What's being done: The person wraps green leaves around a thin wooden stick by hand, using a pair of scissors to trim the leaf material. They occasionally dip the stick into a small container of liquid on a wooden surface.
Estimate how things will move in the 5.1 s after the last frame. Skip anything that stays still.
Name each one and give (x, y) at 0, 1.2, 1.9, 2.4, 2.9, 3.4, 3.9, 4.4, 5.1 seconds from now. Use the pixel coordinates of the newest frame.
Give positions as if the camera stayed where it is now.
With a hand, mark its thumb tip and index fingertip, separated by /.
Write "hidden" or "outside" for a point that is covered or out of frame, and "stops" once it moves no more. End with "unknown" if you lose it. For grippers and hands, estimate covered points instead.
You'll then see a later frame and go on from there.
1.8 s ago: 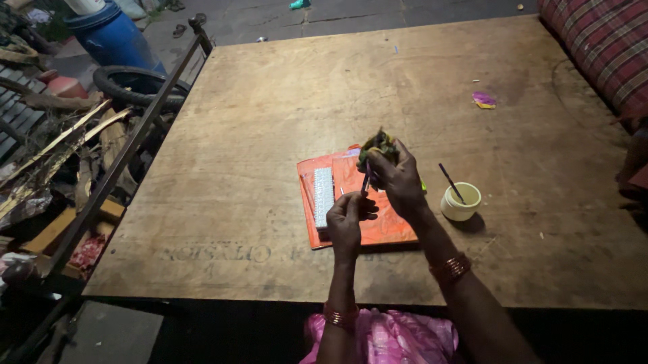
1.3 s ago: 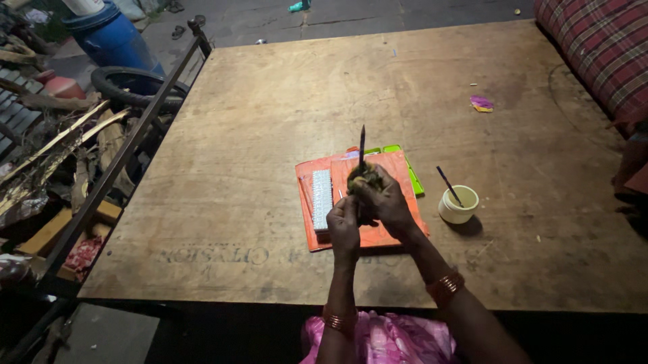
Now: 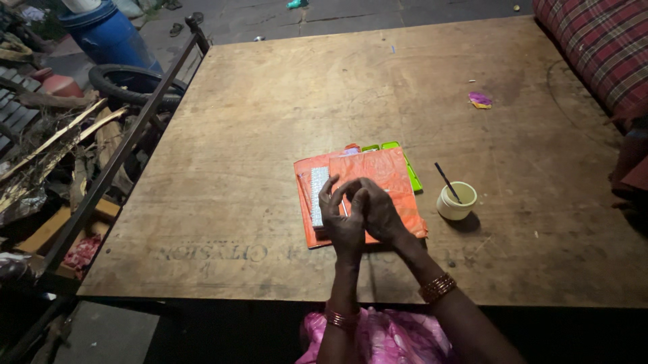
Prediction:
thin dark pointed stick (paintbrush): hidden (354, 177) (371, 183) (374, 166) (377, 169) (367, 163) (370, 163) (366, 169) (369, 165)
crumpled green-yellow leafy wad: hidden (379, 198) (377, 152) (380, 155) (383, 148) (370, 172) (371, 165) (367, 175) (373, 157)
left hand: (363, 193)/(352, 184) (358, 193)/(368, 192) (371, 198)/(380, 203) (368, 195)/(366, 191) (370, 196)/(373, 191) (363, 196)/(375, 196) (366, 194)/(376, 200) (363, 200)/(357, 200) (362, 197)/(375, 199)
right hand: (354, 193)/(351, 192) (368, 198)/(367, 194) (374, 154)/(370, 158) (370, 157)/(368, 159) (376, 146)/(376, 148) (362, 168)/(364, 170) (365, 166)/(367, 170) (362, 175)/(362, 175) (364, 161)/(362, 161)

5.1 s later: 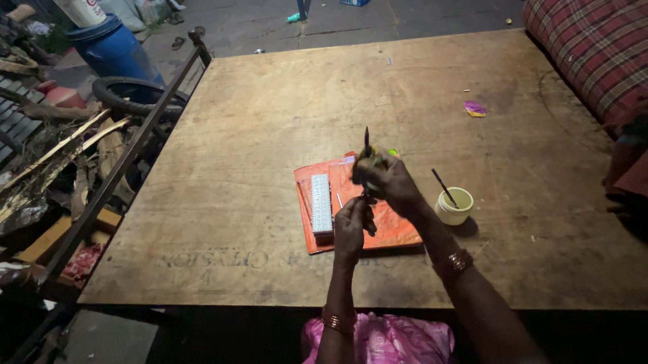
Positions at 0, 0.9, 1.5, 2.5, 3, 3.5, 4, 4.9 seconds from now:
thin dark pointed stick (paintbrush): (367, 170) (361, 174) (365, 179) (351, 210) (347, 204) (339, 189) (366, 190) (361, 174)
crumpled green-yellow leafy wad: (371, 162) (363, 182) (364, 161) (355, 201) (357, 208) (361, 217) (376, 168) (364, 178)
left hand: (361, 202)/(373, 204) (359, 204)/(358, 201) (363, 206)/(366, 204) (348, 193)/(343, 185) (343, 194)/(350, 192) (341, 193)/(351, 191) (364, 203)/(370, 201) (352, 199)/(362, 209)
right hand: (362, 167)/(359, 167) (354, 186)/(352, 187) (356, 165)/(354, 168) (350, 210)/(344, 201) (352, 215)/(346, 201) (353, 224)/(350, 220) (368, 173)/(361, 167) (356, 183)/(351, 177)

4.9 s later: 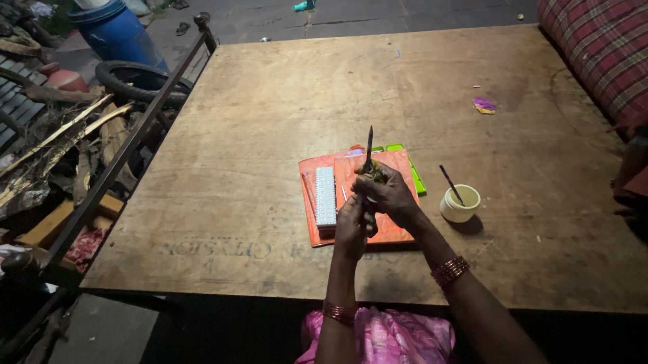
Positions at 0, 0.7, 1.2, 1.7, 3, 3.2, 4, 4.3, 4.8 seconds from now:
crumpled green-yellow leafy wad: (371, 173) (383, 162) (371, 172) (371, 178) (381, 153) (384, 146) (374, 175) (387, 145) (372, 175)
right hand: (362, 177)/(357, 171) (373, 164)/(372, 156) (360, 177)/(358, 172) (363, 184)/(362, 182) (375, 153)/(370, 148) (378, 151)/(374, 147) (363, 183)/(360, 175) (381, 149)/(376, 143) (363, 186)/(360, 165)

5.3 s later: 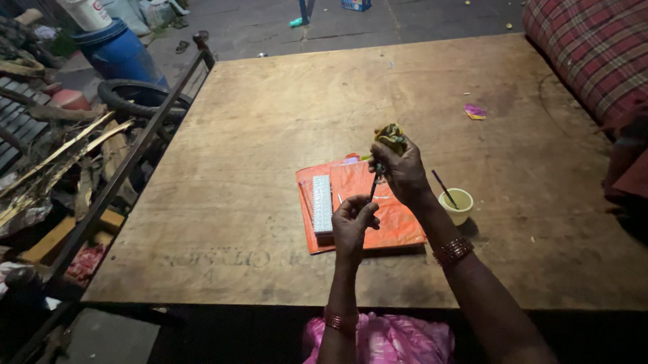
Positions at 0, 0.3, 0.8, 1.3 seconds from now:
thin dark pointed stick (paintbrush): (378, 176) (362, 169) (373, 163) (360, 184)
crumpled green-yellow leafy wad: (389, 141) (366, 175) (369, 182) (365, 184)
left hand: (373, 204)/(369, 200) (357, 201)/(366, 200) (353, 199)/(361, 198) (346, 198)/(341, 187)
right hand: (377, 145)/(376, 136) (359, 183)/(355, 176) (358, 187)/(359, 185) (358, 193)/(354, 182)

